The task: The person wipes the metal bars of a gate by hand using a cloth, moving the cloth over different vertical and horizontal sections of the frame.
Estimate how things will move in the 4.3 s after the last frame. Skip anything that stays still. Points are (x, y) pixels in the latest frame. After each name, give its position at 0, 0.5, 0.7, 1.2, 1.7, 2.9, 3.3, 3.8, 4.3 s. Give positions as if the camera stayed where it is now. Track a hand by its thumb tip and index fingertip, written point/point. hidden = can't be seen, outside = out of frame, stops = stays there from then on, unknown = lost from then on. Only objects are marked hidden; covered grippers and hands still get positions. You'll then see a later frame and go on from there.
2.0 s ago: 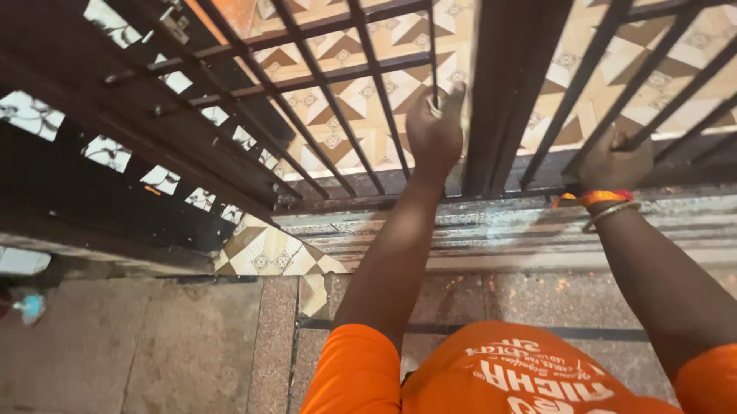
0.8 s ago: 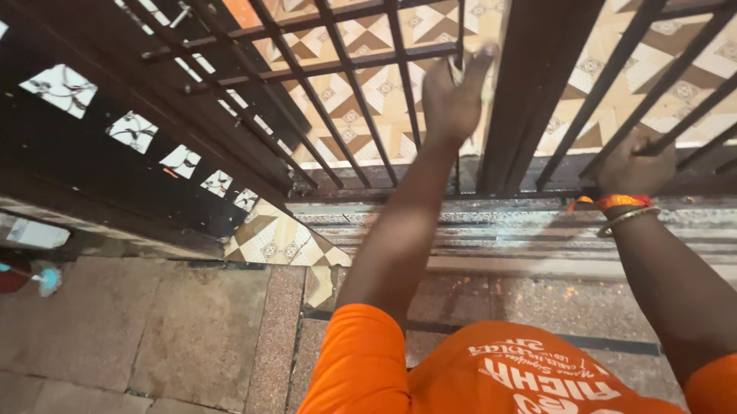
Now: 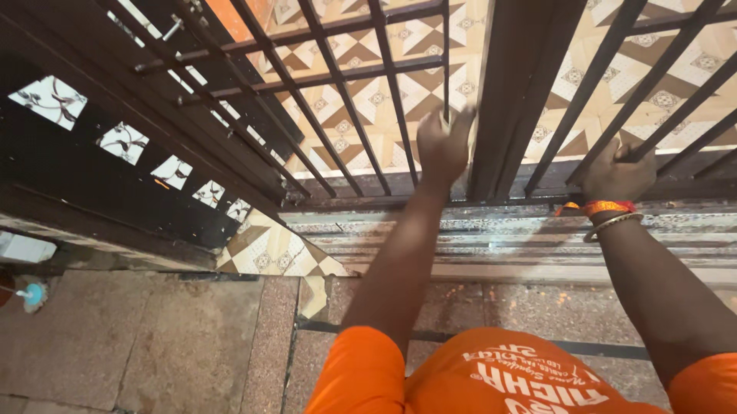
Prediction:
small pale cloth: (448, 123) (446, 114) (447, 151) (447, 139) (444, 115) (428, 125) (437, 171) (434, 167) (436, 135)
left hand: (471, 108)/(463, 118) (464, 95)/(464, 107) (463, 135)/(463, 145) (464, 120)/(459, 131) (461, 100)/(456, 113) (451, 110)/(444, 109) (455, 158)/(447, 174) (452, 154)/(449, 168) (454, 118)/(452, 131)
right hand: (616, 143)/(622, 145) (615, 143)/(621, 155) (616, 143)/(620, 153) (615, 142)/(620, 151) (614, 147)/(619, 153) (589, 151)/(585, 158) (622, 128)/(611, 139) (625, 128)/(611, 139) (600, 147)/(610, 142)

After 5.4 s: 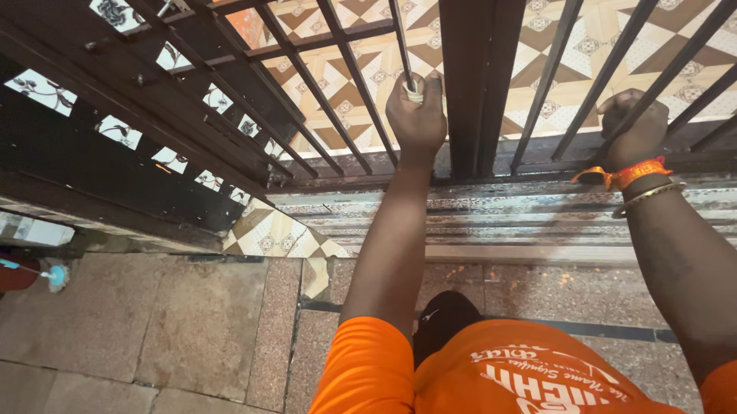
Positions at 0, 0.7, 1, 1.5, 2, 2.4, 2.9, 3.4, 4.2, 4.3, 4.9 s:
small pale cloth: (415, 93) (418, 94) (426, 107) (434, 124) (428, 104) (427, 118) (419, 79) (413, 63) (417, 98) (422, 118) (423, 120)
left hand: (433, 73)/(430, 91) (438, 75)/(429, 88) (447, 95)/(434, 109) (456, 114)/(442, 127) (452, 87)/(442, 106) (449, 100)/(441, 114) (439, 60)/(433, 82) (435, 42)/(427, 67) (438, 78)/(428, 98) (446, 100)/(431, 118) (447, 105)/(433, 122)
right hand: (613, 110)/(605, 117) (638, 89)/(616, 113) (667, 77)/(652, 83) (676, 92)/(654, 105) (660, 92)/(645, 99) (659, 89)/(653, 88) (660, 89)/(641, 93) stops

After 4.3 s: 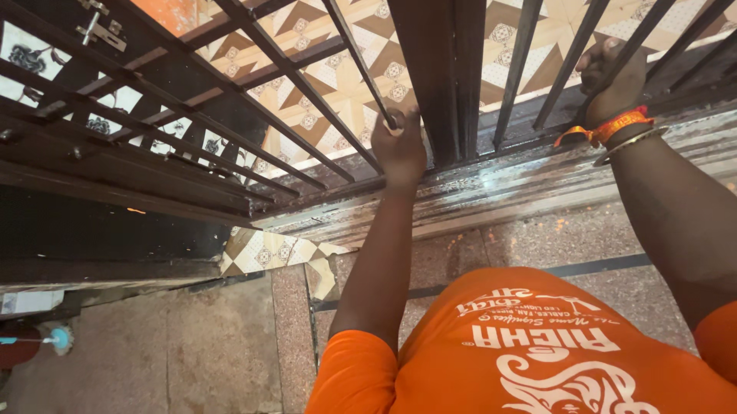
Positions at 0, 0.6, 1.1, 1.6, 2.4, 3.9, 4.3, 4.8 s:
small pale cloth: (395, 127) (396, 127) (385, 92) (375, 76) (389, 94) (389, 110) (400, 130) (389, 84)
left hand: (415, 104)/(404, 125) (416, 108)/(407, 127) (404, 71)/(404, 85) (400, 55)/(401, 70) (409, 72)/(408, 89) (405, 89)/(404, 112) (411, 109)/(412, 122) (401, 66)/(399, 74)

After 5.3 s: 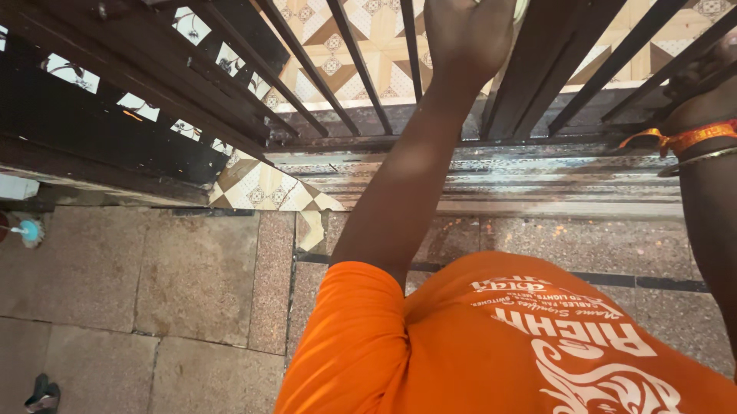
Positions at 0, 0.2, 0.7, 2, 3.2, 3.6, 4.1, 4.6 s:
small pale cloth: (507, 9) (479, 48) (476, 27) (476, 53) (465, 58) (470, 4) (466, 28) (465, 91)
left hand: outside (504, 25)/(491, 49) (505, 3)/(492, 19) (509, 26)/(492, 53) (494, 32)/(481, 60) outside/(494, 2) (494, 8)/(485, 38) (486, 68)/(474, 82)
right hand: (714, 18)/(688, 31) (724, 16)/(694, 29) (736, 44)/(694, 56) (735, 40)/(710, 59) (719, 45)/(698, 64) (721, 45)/(700, 64) (720, 47)/(693, 62) (724, 40)/(695, 60)

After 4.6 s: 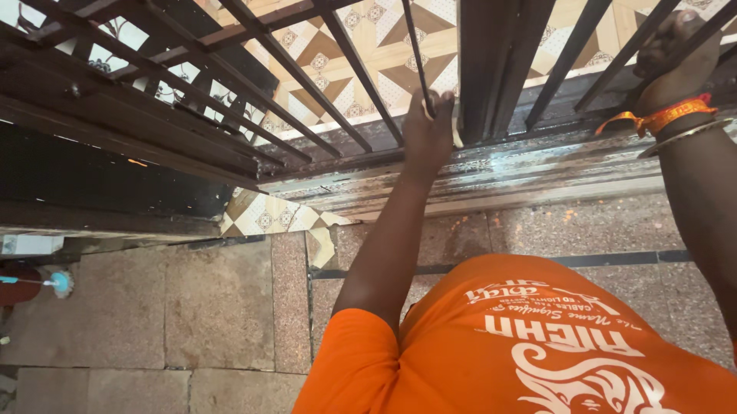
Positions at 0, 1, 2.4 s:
small pale cloth: (433, 112) (455, 146) (447, 94)
left hand: (449, 88)/(441, 101) (461, 130)/(448, 120) (448, 82)/(441, 74)
right hand: (692, 19)/(666, 41) (713, 27)/(672, 48) (526, 78)/(545, 36)

